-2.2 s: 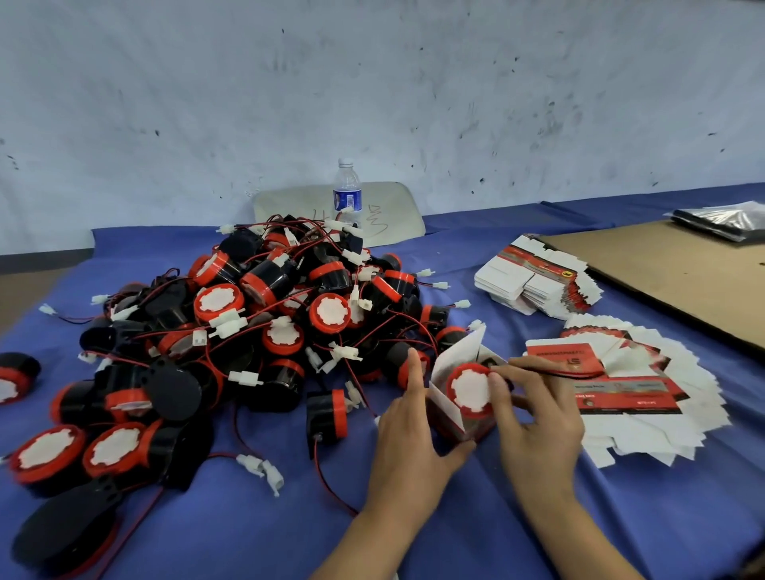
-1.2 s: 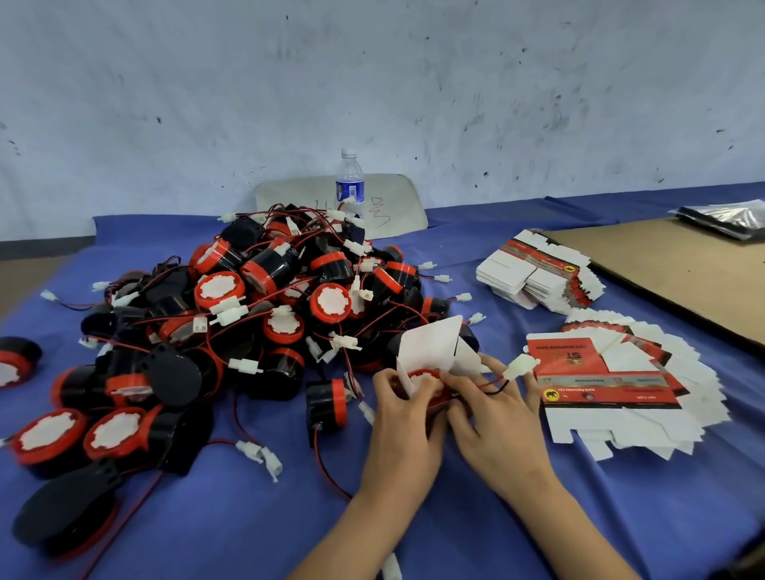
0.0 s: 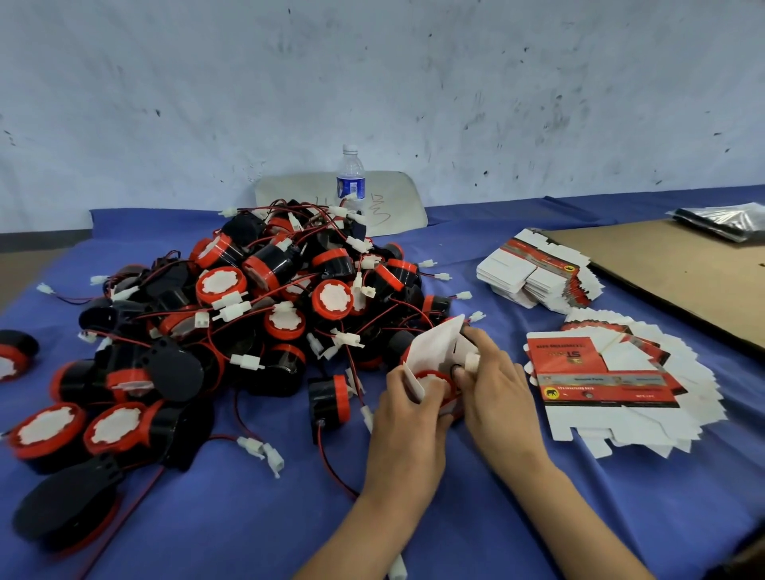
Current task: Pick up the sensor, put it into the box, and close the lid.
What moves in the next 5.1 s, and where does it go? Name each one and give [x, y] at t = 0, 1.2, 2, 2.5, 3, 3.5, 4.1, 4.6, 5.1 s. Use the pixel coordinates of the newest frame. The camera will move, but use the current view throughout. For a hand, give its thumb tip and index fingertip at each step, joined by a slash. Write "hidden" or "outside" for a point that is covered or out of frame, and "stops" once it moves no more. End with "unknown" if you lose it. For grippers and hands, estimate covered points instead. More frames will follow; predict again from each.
red and white packaging box: [439, 378] [438, 374] [434, 385] [437, 385] [469, 395] [485, 395] [459, 402] [452, 400] [450, 400]
left hand: [447, 403]/[446, 383] [446, 405]/[449, 374] [425, 401]/[429, 360] [419, 405]/[432, 356] [483, 426]/[483, 398] [493, 434]/[500, 420] [437, 401]/[435, 376] [429, 395]/[434, 361] [424, 396]/[438, 371]
right hand: [462, 366]/[466, 326] [452, 378]/[453, 386] [452, 386]/[450, 362] [468, 377]/[476, 352] [489, 364]/[475, 367] [482, 374]/[469, 353] [448, 399]/[437, 372] [452, 396]/[435, 371] [459, 392]/[439, 368]

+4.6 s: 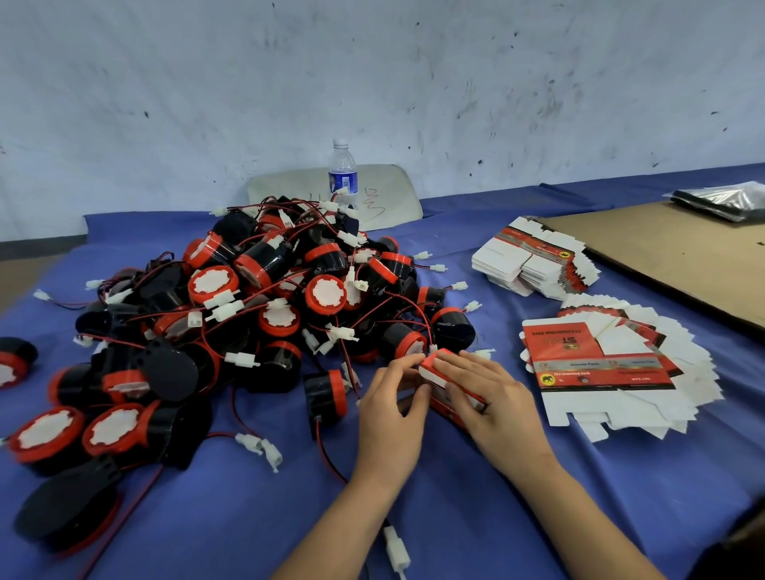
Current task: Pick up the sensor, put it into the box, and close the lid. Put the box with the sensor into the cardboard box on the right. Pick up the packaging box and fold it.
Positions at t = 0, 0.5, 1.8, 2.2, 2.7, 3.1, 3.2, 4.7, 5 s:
red and white packaging box: [447, 390] [444, 390] [470, 407] [473, 411] outside hidden hidden hidden hidden
red and white packaging box: [595, 371] [595, 371] [595, 371] [595, 371] [595, 371] [595, 371] [595, 371] [436, 357] [432, 347]
left hand: [423, 386]/[428, 352] [419, 387]/[432, 362] [494, 443]/[467, 395] [502, 442]/[468, 401] [443, 392]/[441, 352] [441, 392]/[448, 360] [443, 391]/[450, 361] [420, 371]/[428, 352] [379, 346]/[380, 316]
right hand: [447, 386]/[429, 361] [454, 381]/[432, 359] [502, 372]/[482, 377] [505, 368]/[486, 393] outside/[764, 295] unknown

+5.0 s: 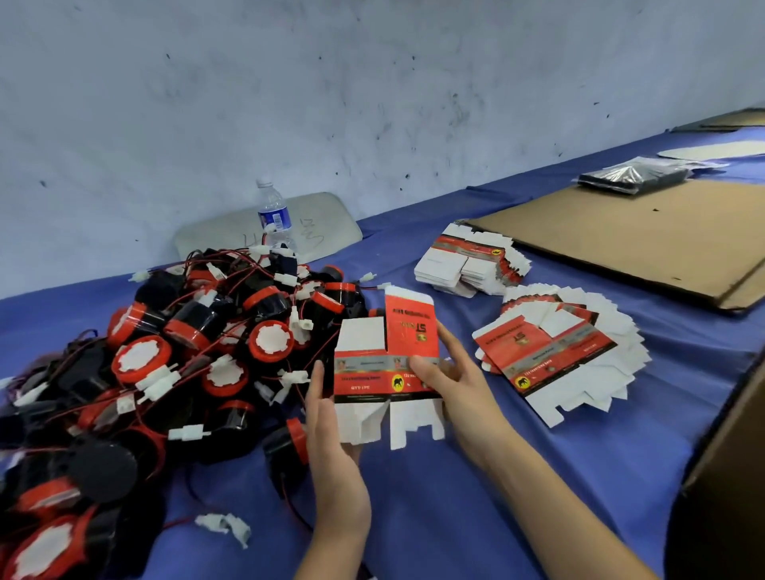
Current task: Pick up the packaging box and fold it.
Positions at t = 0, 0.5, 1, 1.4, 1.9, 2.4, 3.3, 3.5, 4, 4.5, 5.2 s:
red and white packaging box: [387, 372] [380, 373] [388, 371] [391, 357] [398, 393] [395, 398] [399, 416] [398, 416] [385, 419] [381, 422] [380, 422]
left hand: [331, 386]/[329, 354] [367, 395]/[343, 347] [354, 391]/[357, 352] [331, 408]/[360, 364] [403, 409]/[325, 341] [402, 412]/[354, 360] [375, 404]/[378, 417] [364, 389]/[384, 394] [364, 396]/[356, 375] [357, 399]/[367, 372] [352, 408]/[349, 353]
right hand: [407, 361]/[427, 316] [403, 363]/[421, 327] [378, 402]/[412, 313] [368, 413]/[401, 318] [428, 355]/[424, 334] [417, 355]/[411, 364] [406, 379]/[418, 368] [404, 361]/[403, 379] [402, 368]/[383, 361] [401, 369]/[392, 385] [391, 385]/[391, 381]

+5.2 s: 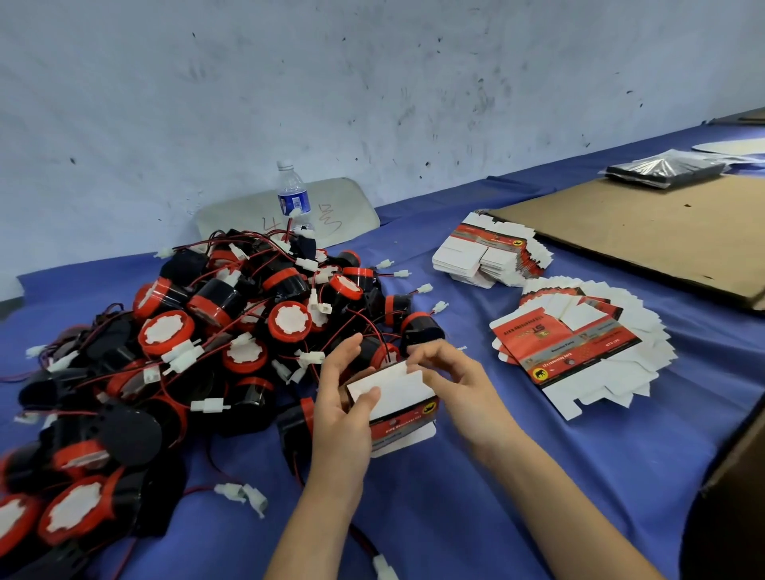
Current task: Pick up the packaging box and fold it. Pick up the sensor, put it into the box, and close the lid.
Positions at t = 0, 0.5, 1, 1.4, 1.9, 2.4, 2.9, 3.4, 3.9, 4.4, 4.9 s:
red and black round sensor with wire: [296, 426] [296, 426] [296, 426] [296, 426] [296, 426] [296, 426] [311, 410] [287, 381] [392, 369] [385, 384] [433, 359]
red and white packaging box: [394, 404] [386, 387] [421, 386] [414, 390] [412, 388] [407, 377] [410, 362] [398, 394] [425, 409] [427, 409] [415, 400]
left hand: [368, 389]/[368, 334] [357, 382]/[359, 337] [429, 397]/[402, 334] [458, 429]/[388, 326] [455, 419]/[380, 323] [443, 416]/[378, 326] [338, 397]/[329, 393] [255, 375]/[264, 342] [407, 393]/[371, 328] [395, 396]/[364, 346] [460, 418]/[369, 335]
right hand: [407, 369]/[408, 365] [399, 366]/[401, 361] [417, 362]/[418, 352] [408, 373]/[397, 336] [414, 378]/[397, 325] [423, 362]/[407, 319] [413, 417]/[377, 347] [351, 439]/[347, 379] [445, 348]/[424, 348] [371, 419]/[405, 351] [447, 362]/[456, 336]

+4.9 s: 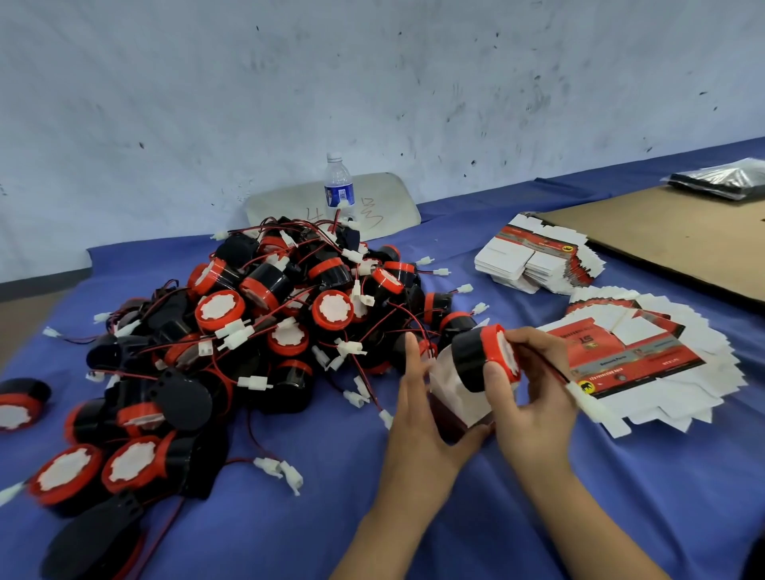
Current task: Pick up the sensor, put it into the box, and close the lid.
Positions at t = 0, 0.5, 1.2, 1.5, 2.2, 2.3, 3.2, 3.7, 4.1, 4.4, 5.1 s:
red and black round sensor with wire: [485, 358] [443, 380] [443, 381] [444, 386] [445, 386] [444, 386] [439, 383] hidden hidden hidden hidden
red and white packaging box: [455, 398] [440, 382] [447, 372] [454, 378] [451, 378] [451, 378] [448, 374] [435, 371] [435, 369] [453, 387] [467, 388]
left hand: [501, 422]/[414, 329] [468, 412]/[412, 336] [455, 406]/[472, 363] [461, 403]/[465, 373] [457, 406]/[462, 375] [457, 405]/[462, 375] [438, 396]/[429, 342] [470, 396]/[468, 355] [472, 392]/[474, 363] [472, 393]/[468, 399] [460, 403]/[468, 393]
right hand: [493, 364]/[506, 338] [446, 382]/[444, 382] [472, 359]/[502, 304] [497, 339]/[500, 314] [475, 358]/[468, 339] [476, 367]/[470, 349] [467, 376]/[458, 393] [452, 396]/[434, 365] [451, 390]/[434, 375] [492, 353]/[478, 346] [466, 361]/[456, 348]

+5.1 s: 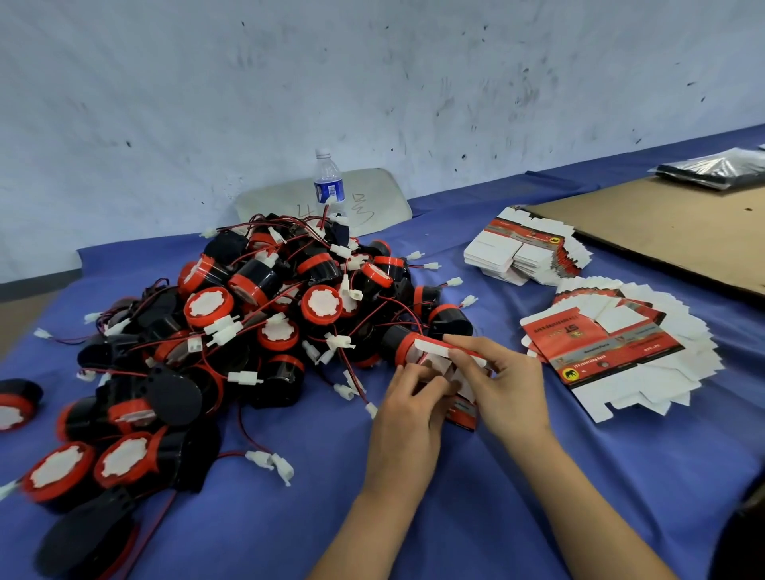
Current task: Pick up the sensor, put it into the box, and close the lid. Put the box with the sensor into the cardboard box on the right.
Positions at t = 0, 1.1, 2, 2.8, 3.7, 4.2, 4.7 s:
red and white packaging box: [453, 378] [437, 381] [443, 383] [467, 402] [499, 357] hidden hidden
left hand: [446, 393]/[455, 383] [407, 376]/[413, 373] [420, 384]/[425, 384] [488, 437]/[454, 395] [458, 413]/[442, 359] [447, 406]/[452, 374] [444, 406]/[452, 375]
right hand: [452, 352]/[442, 339] [437, 388]/[427, 382] [439, 389]/[459, 392] [483, 374]/[474, 371] [495, 337]/[531, 324] unknown

